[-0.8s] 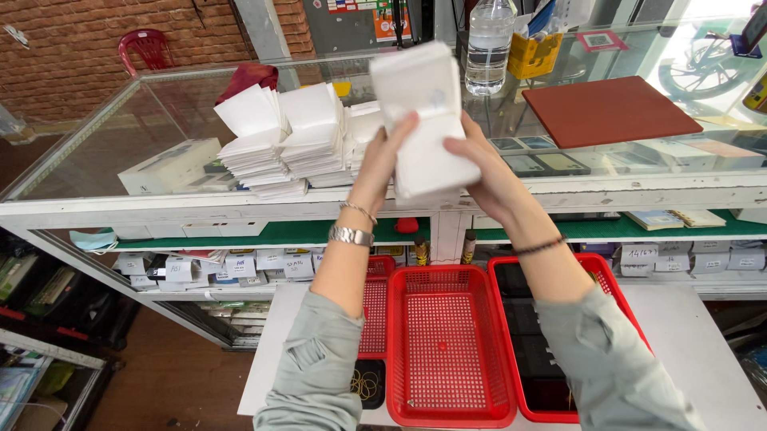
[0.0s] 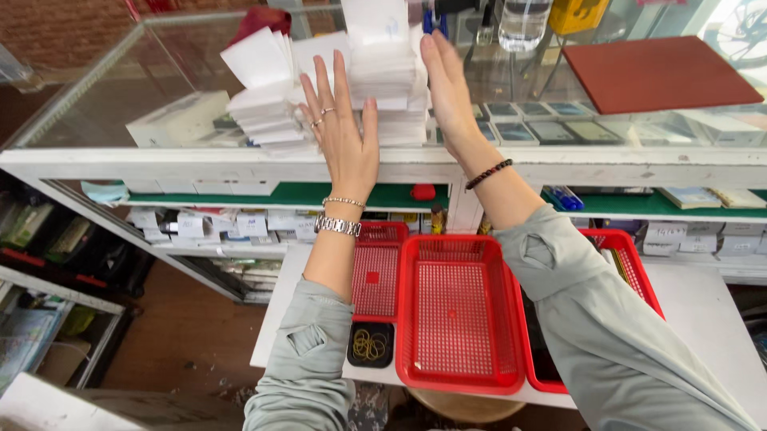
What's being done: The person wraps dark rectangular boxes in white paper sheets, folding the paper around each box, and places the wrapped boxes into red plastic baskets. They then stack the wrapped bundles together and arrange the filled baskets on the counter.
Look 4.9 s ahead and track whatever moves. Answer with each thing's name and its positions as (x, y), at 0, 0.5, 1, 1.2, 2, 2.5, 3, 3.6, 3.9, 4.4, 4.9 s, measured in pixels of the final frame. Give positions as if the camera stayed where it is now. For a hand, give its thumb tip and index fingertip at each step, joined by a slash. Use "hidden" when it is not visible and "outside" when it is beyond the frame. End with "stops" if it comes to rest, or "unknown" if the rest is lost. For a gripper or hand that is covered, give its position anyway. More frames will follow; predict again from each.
small red plastic basket: (375, 271) (375, 271) (375, 271) (370, 274) (417, 293) (452, 314) (451, 311) (451, 289) (340, 263) (331, 277) (336, 279)
left hand: (371, 102)/(336, 59) (372, 234)/(376, 233) (374, 240)/(380, 238) (358, 246)/(347, 240) (366, 303)/(363, 295) (429, 296)/(409, 285) (418, 274)/(413, 263) (416, 263)/(407, 239) (301, 249)/(293, 233) (314, 256)/(286, 238) (532, 294)/(536, 275)
right hand: (431, 44)/(437, 30) (450, 222)/(443, 220) (432, 234)/(425, 232) (449, 232)/(441, 229) (481, 222)/(478, 235) (488, 263)/(491, 255) (496, 285)/(499, 279) (498, 267)/(504, 266) (502, 266)/(505, 266) (534, 274)/(529, 275) (600, 250)/(602, 249)

